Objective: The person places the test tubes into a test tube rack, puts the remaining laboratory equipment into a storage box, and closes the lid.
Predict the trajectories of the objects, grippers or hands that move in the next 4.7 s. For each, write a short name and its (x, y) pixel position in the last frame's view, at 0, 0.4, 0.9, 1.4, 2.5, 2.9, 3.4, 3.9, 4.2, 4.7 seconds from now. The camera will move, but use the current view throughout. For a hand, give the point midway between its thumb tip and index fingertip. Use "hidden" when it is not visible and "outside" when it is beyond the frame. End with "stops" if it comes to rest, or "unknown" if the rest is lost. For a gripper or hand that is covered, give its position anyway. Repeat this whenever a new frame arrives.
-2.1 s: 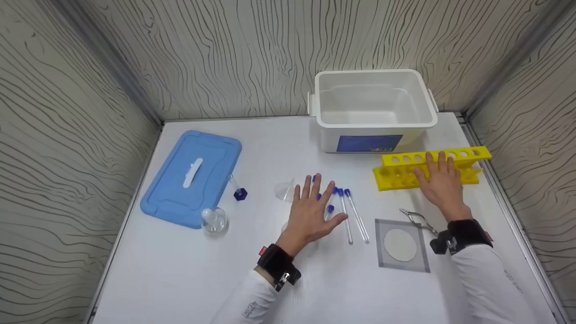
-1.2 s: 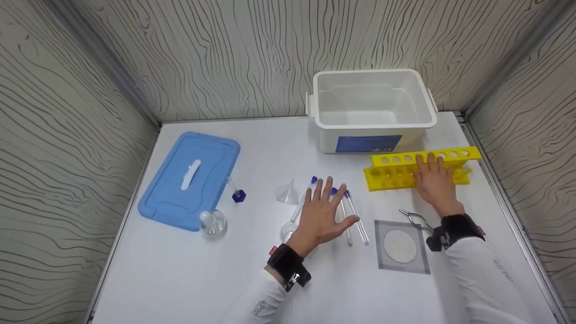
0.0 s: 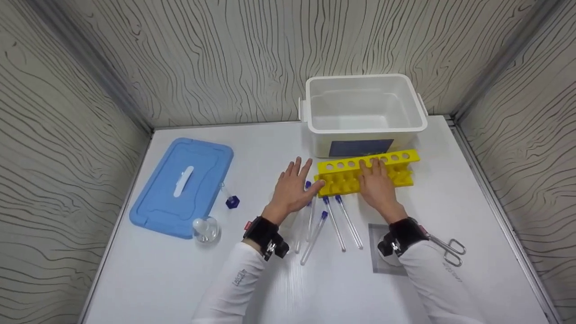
yellow test tube rack: (366, 173) (365, 174) (368, 174) (365, 174) (357, 169) (341, 168) (323, 170) (315, 174) (313, 178) (313, 183)
left hand: (325, 179) (340, 185) (341, 189) (334, 189) (320, 173) (307, 173) (290, 178) (282, 184) (279, 188) (278, 194)
right hand: (368, 176) (364, 179) (382, 178) (413, 178) (404, 180) (387, 177) (371, 177) (362, 178) (360, 182) (361, 189)

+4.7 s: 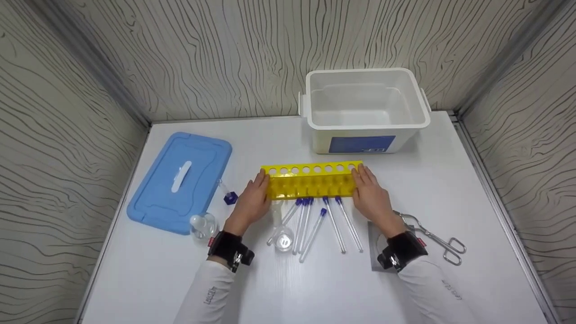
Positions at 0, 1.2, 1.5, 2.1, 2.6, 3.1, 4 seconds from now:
blue-capped test tube: (284, 221) (284, 221) (284, 221) hidden hidden hidden (298, 200)
left hand: (277, 191) (280, 189) (290, 188) (307, 213) (305, 215) (305, 214) (317, 196)

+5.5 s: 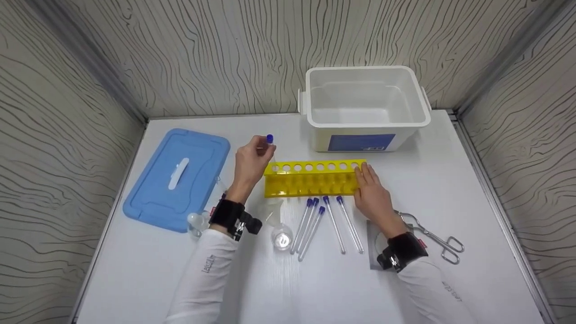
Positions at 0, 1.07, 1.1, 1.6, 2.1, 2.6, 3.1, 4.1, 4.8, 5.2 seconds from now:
blue-capped test tube: (272, 157) (275, 172) stops
blue-capped test tube: (301, 228) (301, 228) (301, 228) (301, 228) (301, 228) (301, 228) (301, 228) (301, 228) (308, 220) (312, 216)
left hand: (280, 152) (283, 166) (283, 166) (283, 167) (277, 164) (305, 181) (313, 208) (311, 217) (319, 215) (326, 211)

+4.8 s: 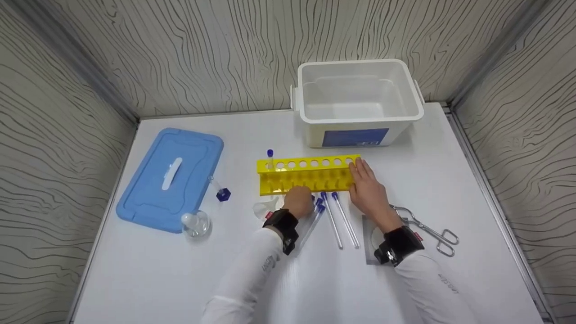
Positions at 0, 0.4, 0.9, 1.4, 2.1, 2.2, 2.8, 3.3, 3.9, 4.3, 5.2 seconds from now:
blue-capped test tube: (303, 217) (307, 213) (309, 200) (306, 184) (292, 160) (290, 158) (281, 153) (280, 154) (280, 156) (281, 160) (280, 168)
left hand: (314, 211) (321, 208) (324, 194) (321, 177) (302, 152) (299, 150) (290, 145) (288, 148) (289, 150) (289, 154) (282, 151)

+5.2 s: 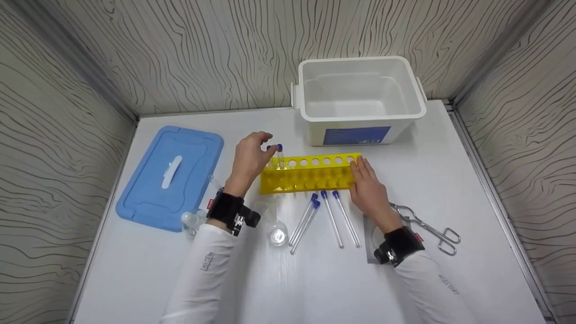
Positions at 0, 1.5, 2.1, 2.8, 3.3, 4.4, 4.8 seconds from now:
blue-capped test tube: (302, 221) (302, 221) (302, 221) hidden hidden (307, 202) (308, 190)
left hand: (283, 150) (322, 209) (315, 212) (318, 210) (319, 204) (325, 193) (327, 177)

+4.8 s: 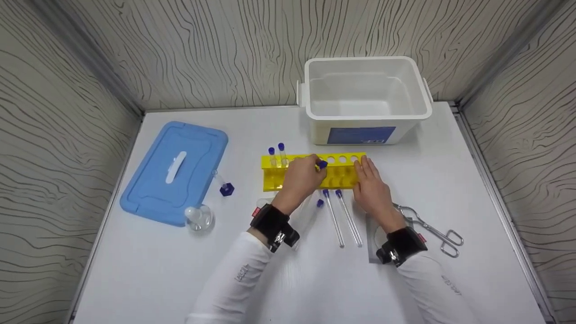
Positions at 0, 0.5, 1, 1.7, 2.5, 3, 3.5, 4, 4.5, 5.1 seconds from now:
blue-capped test tube: (311, 188) (306, 164) (298, 154) (295, 159) (296, 166) stops
left hand: (331, 175) (318, 151) (310, 141) (305, 147) (305, 158) (305, 152) (287, 148) (267, 166) (269, 179) (270, 165)

